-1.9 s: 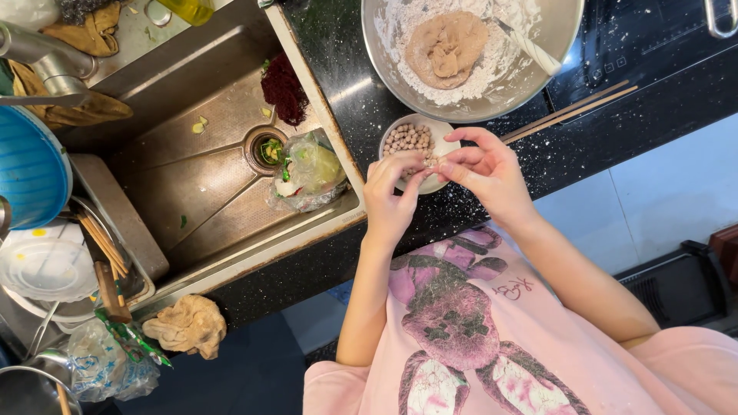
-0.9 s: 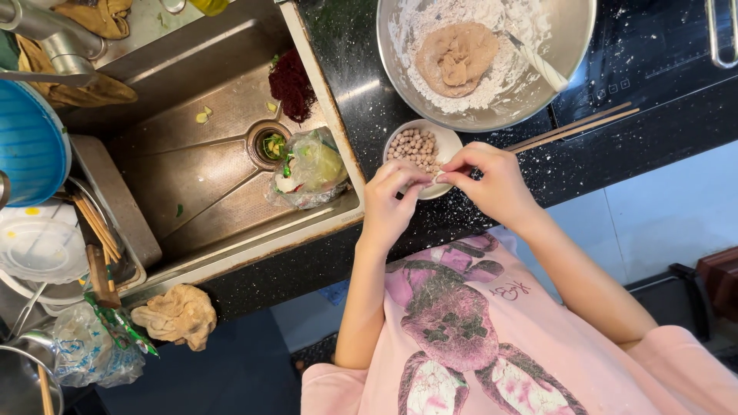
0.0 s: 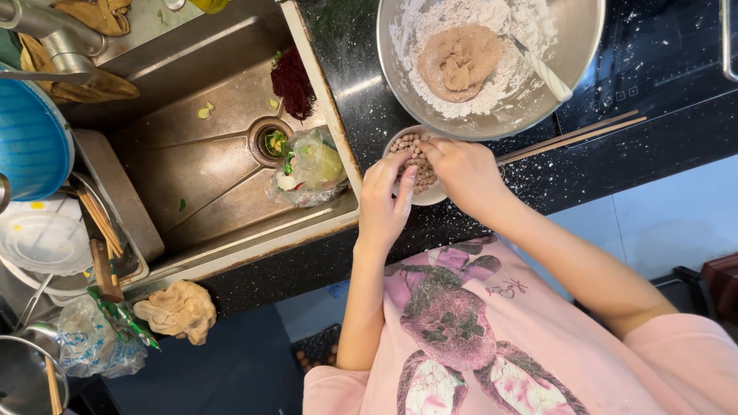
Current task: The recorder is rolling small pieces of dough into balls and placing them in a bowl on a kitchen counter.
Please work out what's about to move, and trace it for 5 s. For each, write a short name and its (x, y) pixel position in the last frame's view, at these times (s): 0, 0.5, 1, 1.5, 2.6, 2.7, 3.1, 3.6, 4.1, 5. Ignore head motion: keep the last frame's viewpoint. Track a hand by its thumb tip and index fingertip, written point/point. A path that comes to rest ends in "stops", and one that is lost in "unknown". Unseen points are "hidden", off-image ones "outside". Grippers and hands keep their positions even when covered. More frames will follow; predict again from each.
tiny tan dough ball: (433, 173) (437, 174) (430, 164) (432, 170) (414, 163) (417, 160) (437, 165) hidden hidden hidden
left hand: (415, 170)/(409, 156) (430, 183)/(428, 165) (423, 169)/(426, 157) (429, 175)/(427, 165) (417, 166)/(420, 156) (421, 165)/(421, 149) (435, 174)/(432, 162) (444, 179)/(435, 166) (451, 89)/(457, 65) (467, 57)/(466, 40)
right hand: (438, 162)/(424, 144) (442, 179)/(444, 146) (457, 163)/(454, 159) (439, 183)/(437, 161) (453, 157)/(445, 156) (454, 157)/(448, 155) (447, 168)/(441, 165) (454, 170)/(454, 151) (458, 70)/(463, 52) (466, 45)/(458, 37)

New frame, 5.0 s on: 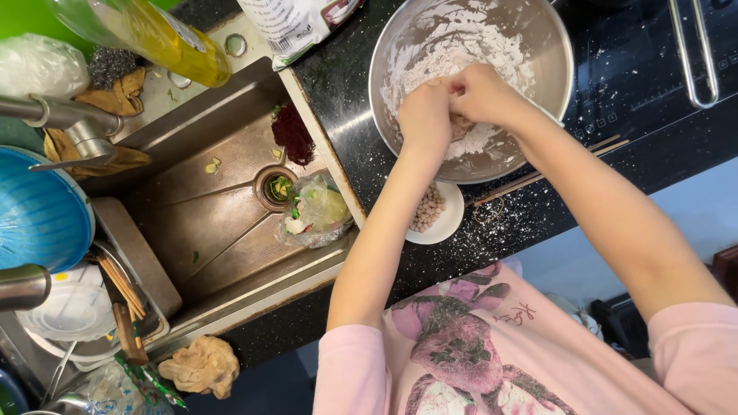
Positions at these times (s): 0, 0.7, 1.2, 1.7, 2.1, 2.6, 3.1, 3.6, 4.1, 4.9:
small piece of tan dough: hidden (475, 87) (456, 169) (435, 244) (450, 251) (434, 253) (443, 265) (447, 266) (462, 261) (467, 271)
left hand: (452, 113)/(449, 99) (446, 107)/(443, 105) (464, 211)/(448, 151) (428, 245)/(429, 239) (435, 256)/(441, 257) (406, 275)/(449, 241) (448, 271)/(438, 258) (425, 248)/(455, 274) (459, 275)/(445, 250) (449, 278)/(430, 245)
right hand: (450, 102)/(442, 95) (478, 96)/(472, 91) (473, 172)/(458, 155) (452, 248)/(450, 213) (457, 242)/(453, 240) (438, 262)/(450, 239) (451, 261)/(460, 260) (451, 266)/(442, 217) (459, 263)/(474, 261) (479, 245)/(475, 233)

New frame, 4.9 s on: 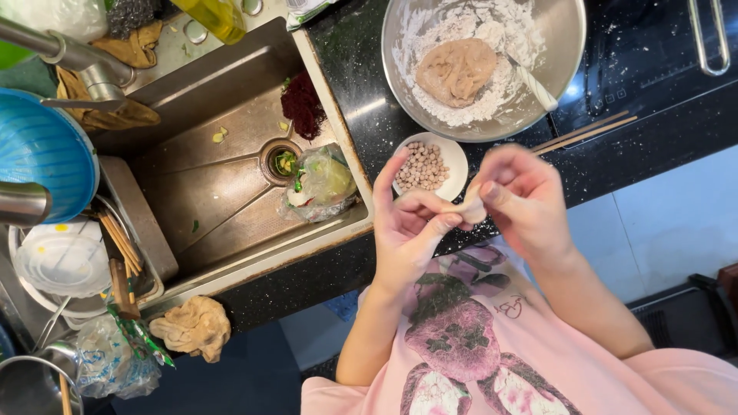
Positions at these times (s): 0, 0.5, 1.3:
left hand: (451, 212)/(435, 177) (453, 214)/(450, 203) (438, 211)/(414, 177)
right hand: (484, 186)/(481, 175) (460, 217)/(461, 204) (474, 211)/(484, 209)

